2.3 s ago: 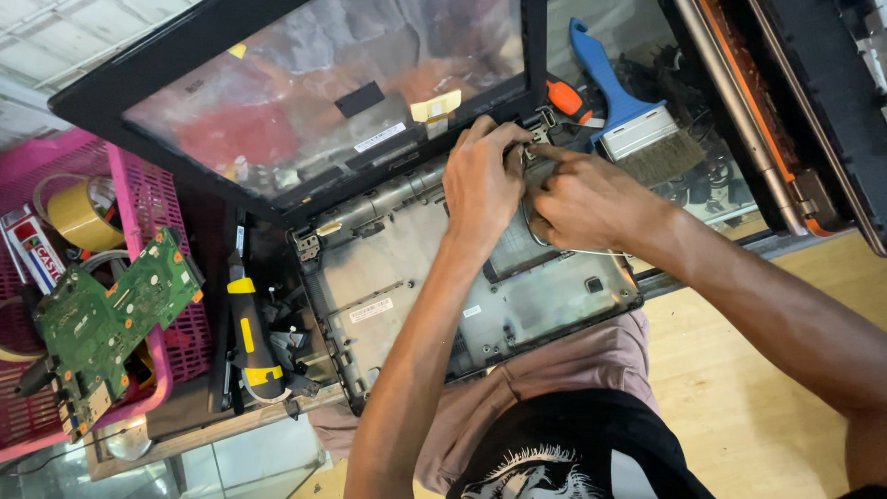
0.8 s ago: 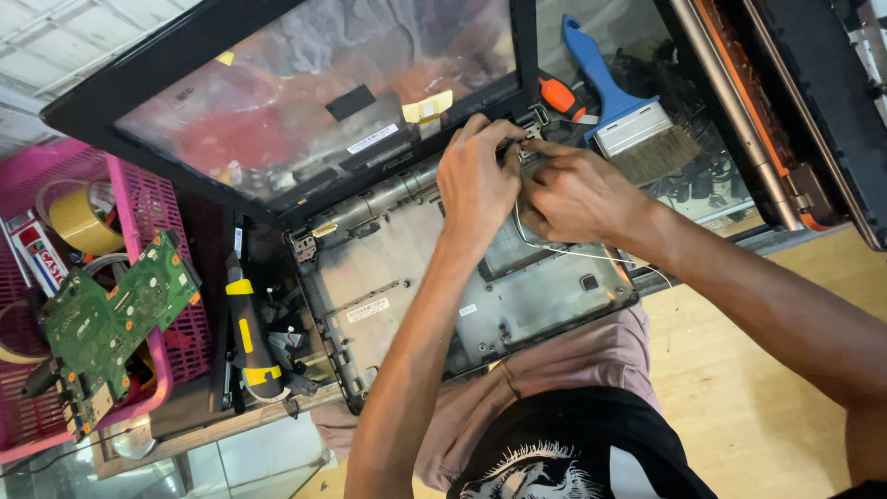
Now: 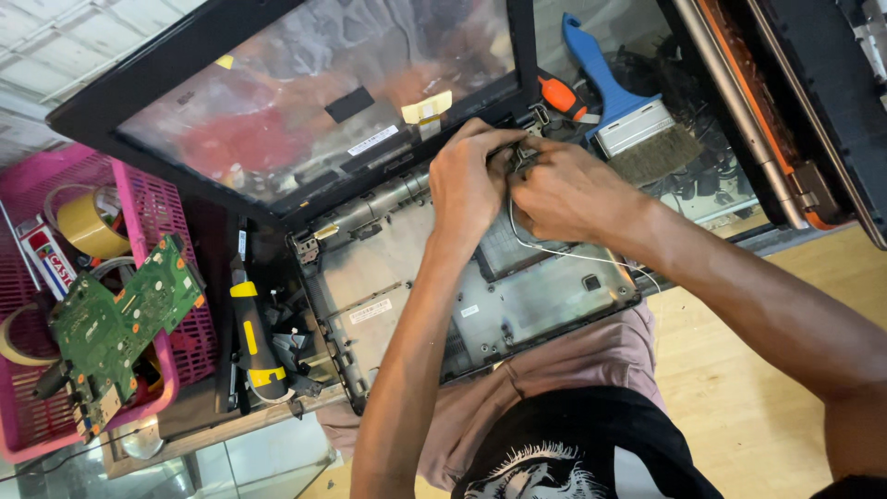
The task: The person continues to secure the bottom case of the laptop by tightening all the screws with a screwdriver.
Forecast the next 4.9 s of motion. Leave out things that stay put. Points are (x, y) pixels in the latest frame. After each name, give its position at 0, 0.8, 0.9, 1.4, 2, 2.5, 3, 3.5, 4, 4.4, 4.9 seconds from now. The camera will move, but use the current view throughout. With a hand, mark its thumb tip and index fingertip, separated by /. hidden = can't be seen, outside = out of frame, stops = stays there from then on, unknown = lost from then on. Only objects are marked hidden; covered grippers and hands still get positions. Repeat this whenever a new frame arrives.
thin white antenna wire: (561, 254) (558, 254) (556, 254) (554, 255) (554, 254) (551, 253) (552, 230) (537, 243) (535, 234) (428, 261) (405, 277)
thin black antenna wire: hidden hidden hidden hidden (615, 231) (601, 236) (576, 233) (556, 226) (547, 220) (532, 234) (520, 242)
left hand: (511, 151)/(528, 137) (514, 155)/(529, 135) (514, 155)/(530, 136) (522, 157)/(529, 134) (496, 173)/(526, 133) (514, 200)/(500, 196) (497, 186)/(488, 185) (482, 189)/(478, 194) (471, 199)/(469, 192) (432, 194)/(457, 186) (408, 218)/(420, 211)
right hand: (512, 207)/(528, 198) (520, 212)/(533, 200) (533, 198)/(539, 195) (540, 159)/(550, 151) (543, 168)/(525, 161) (544, 157)/(531, 145) (537, 170)/(525, 162) (538, 148)/(543, 143) (529, 153)/(536, 150) (525, 160)/(541, 155) (523, 160)/(533, 155)

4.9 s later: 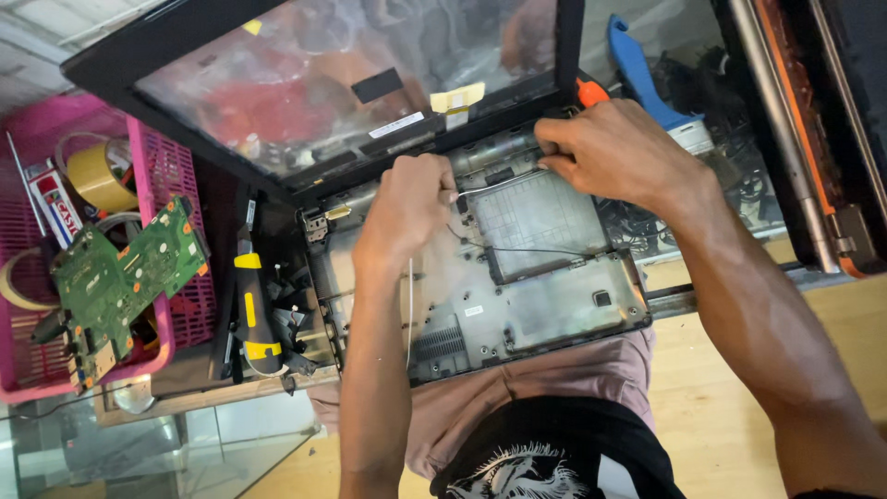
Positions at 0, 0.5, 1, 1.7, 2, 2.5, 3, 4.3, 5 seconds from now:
thin white antenna wire: (412, 270) (458, 256) (485, 277) (483, 272) (482, 276) (478, 273) (494, 273) (480, 258) (471, 242)
thin black antenna wire: (534, 249) (543, 240) (551, 232) (550, 225) (545, 226) hidden hidden hidden hidden
left hand: (422, 211)/(435, 205) (456, 206)/(448, 220) (461, 195)/(455, 206) (437, 220)/(452, 217) (459, 212)/(465, 195) (459, 251)/(462, 237) (464, 257)/(464, 222) (494, 273)/(478, 282) (482, 295)/(489, 255)
right hand: (547, 164)/(559, 160) (558, 165)/(550, 157) (558, 169)/(548, 158) (544, 177)/(529, 171) (536, 184)/(506, 168) (484, 209)/(466, 198) (482, 227)/(462, 197) (498, 256)/(461, 214) (505, 270)/(463, 216)

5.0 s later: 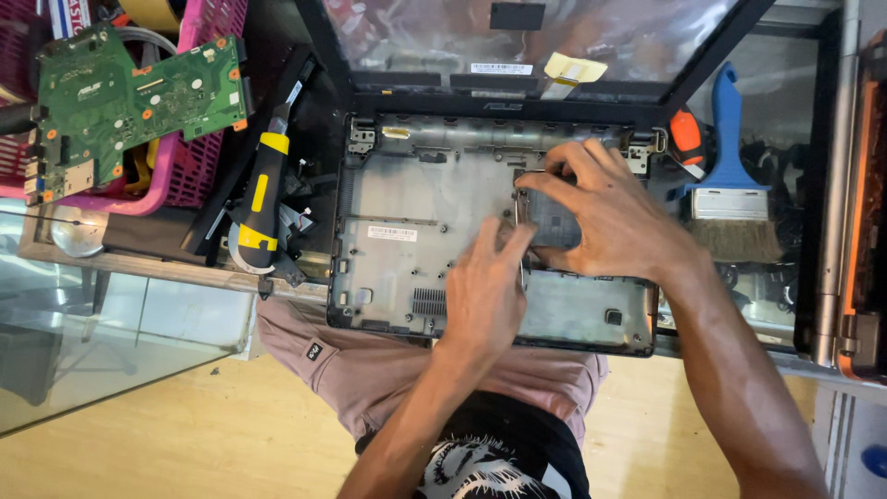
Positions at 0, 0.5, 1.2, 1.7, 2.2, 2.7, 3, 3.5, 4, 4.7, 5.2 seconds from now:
thin white antenna wire: (518, 216) (526, 249) (525, 272) (521, 270) (512, 260) (508, 260) (513, 260) (495, 252) (538, 263) (527, 268) (510, 263)
thin black antenna wire: hidden (560, 298) (522, 272) (517, 270) (510, 260) hidden hidden hidden hidden (518, 281) (502, 280)
left hand: (504, 272)/(532, 235) (525, 296)/(543, 287) (497, 423)/(529, 400) (498, 415)/(548, 371) (497, 322)/(515, 301) (500, 330)/(518, 318) (501, 340)/(523, 308) (479, 320)/(486, 285) (539, 367)/(545, 323) (479, 346)/(486, 330) outside
right hand: (541, 255)/(523, 188) (550, 228)/(527, 189) (528, 236)/(520, 187) (522, 241)/(516, 187) (525, 241)/(518, 188) (529, 213)/(518, 184) (524, 221)/(518, 184) (514, 224)/(519, 176) (528, 203)/(520, 175) (524, 220)/(519, 177) (560, 148)/(566, 128)

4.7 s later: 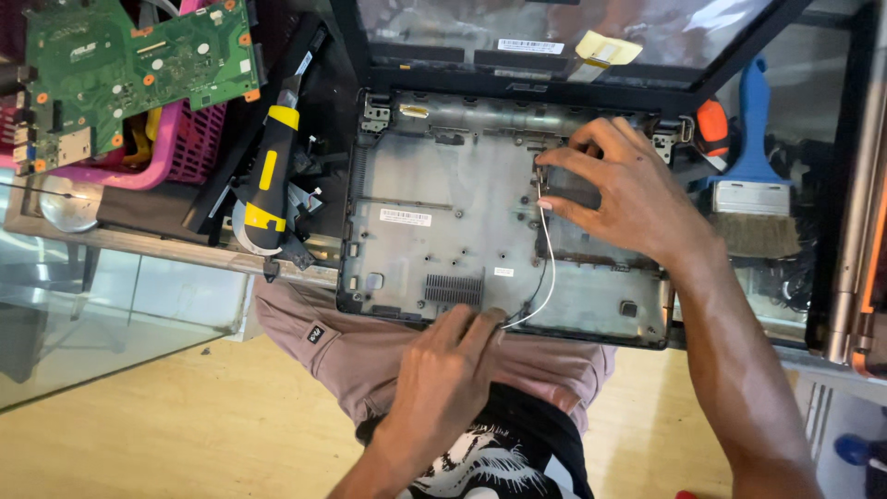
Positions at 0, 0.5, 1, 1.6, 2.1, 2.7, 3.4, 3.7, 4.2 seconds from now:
green laptop motherboard: (119, 72) (119, 72) (119, 72) (119, 72) (119, 72) (119, 72) (122, 61) (132, 57) outside
thin white antenna wire: (552, 256) (552, 252) (522, 258) (562, 264) (641, 249) (704, 98) (804, 85) (810, 92) (771, 107)
thin black antenna wire: (542, 270) (543, 270) (507, 267) (556, 271) hidden hidden hidden hidden hidden
left hand: (496, 335)/(503, 319) outside unknown
right hand: (544, 207)/(540, 162) (586, 132)/(594, 112) (556, 168)/(545, 139) (557, 189)/(529, 171) (665, 125)/(643, 129) (725, 76)/(702, 91) (711, 73)/(687, 111) (708, 75)/(684, 113) (678, 94)/(654, 147)

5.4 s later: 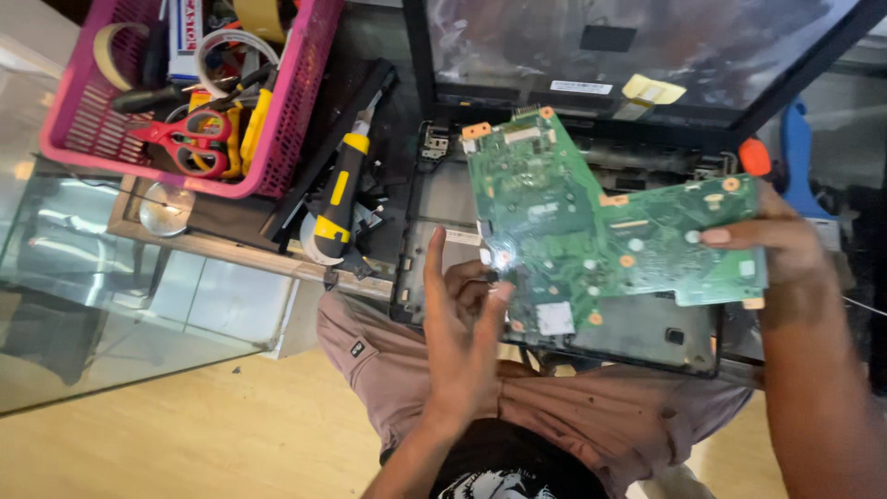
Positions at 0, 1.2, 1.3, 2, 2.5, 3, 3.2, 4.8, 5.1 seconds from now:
green laptop motherboard: (589, 243) (597, 254) (596, 252) (582, 251) (544, 275) (519, 261) (520, 257) (495, 263) (515, 284)
left hand: (514, 289)/(457, 238) (489, 299)/(488, 277) (486, 296)/(487, 273) (474, 286)/(478, 271) (430, 294)/(438, 279) (399, 291)/(408, 270) (410, 289)/(416, 268) unknown
right hand: (708, 241)/(681, 213) (720, 239)/(686, 217) (719, 240)/(687, 215) (695, 252)/(675, 226) (665, 270)/(625, 226) (623, 269)/(598, 231) (616, 264)/(586, 240) (582, 263)/(594, 271) (629, 288)/(634, 291)

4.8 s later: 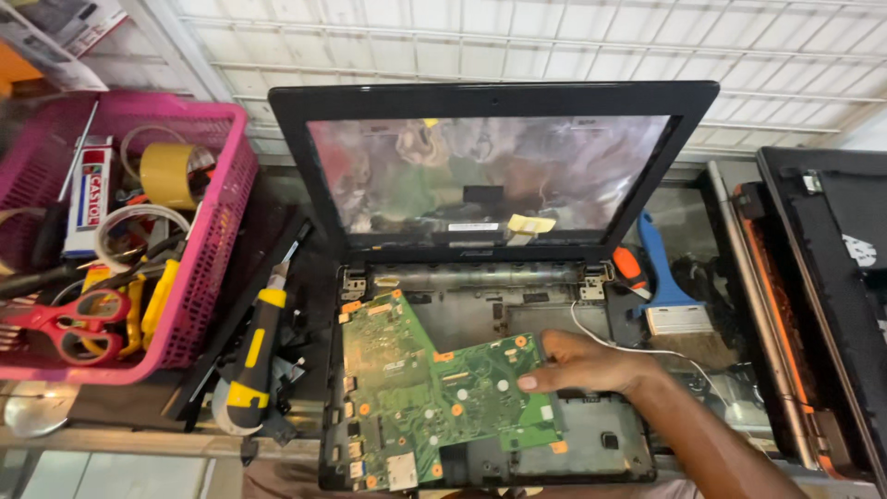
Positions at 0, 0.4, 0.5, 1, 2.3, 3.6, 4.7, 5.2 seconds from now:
green laptop motherboard: (430, 395) (447, 423) (455, 440) outside (207, 445) (35, 279) (100, 285) (100, 285)
right hand: (509, 386)/(522, 390) (554, 406)/(560, 407) (567, 412)/(568, 409) outside/(594, 486) (616, 407)/(609, 396) (610, 420)/(600, 409) (594, 469)/(589, 451) (716, 418)/(710, 402)

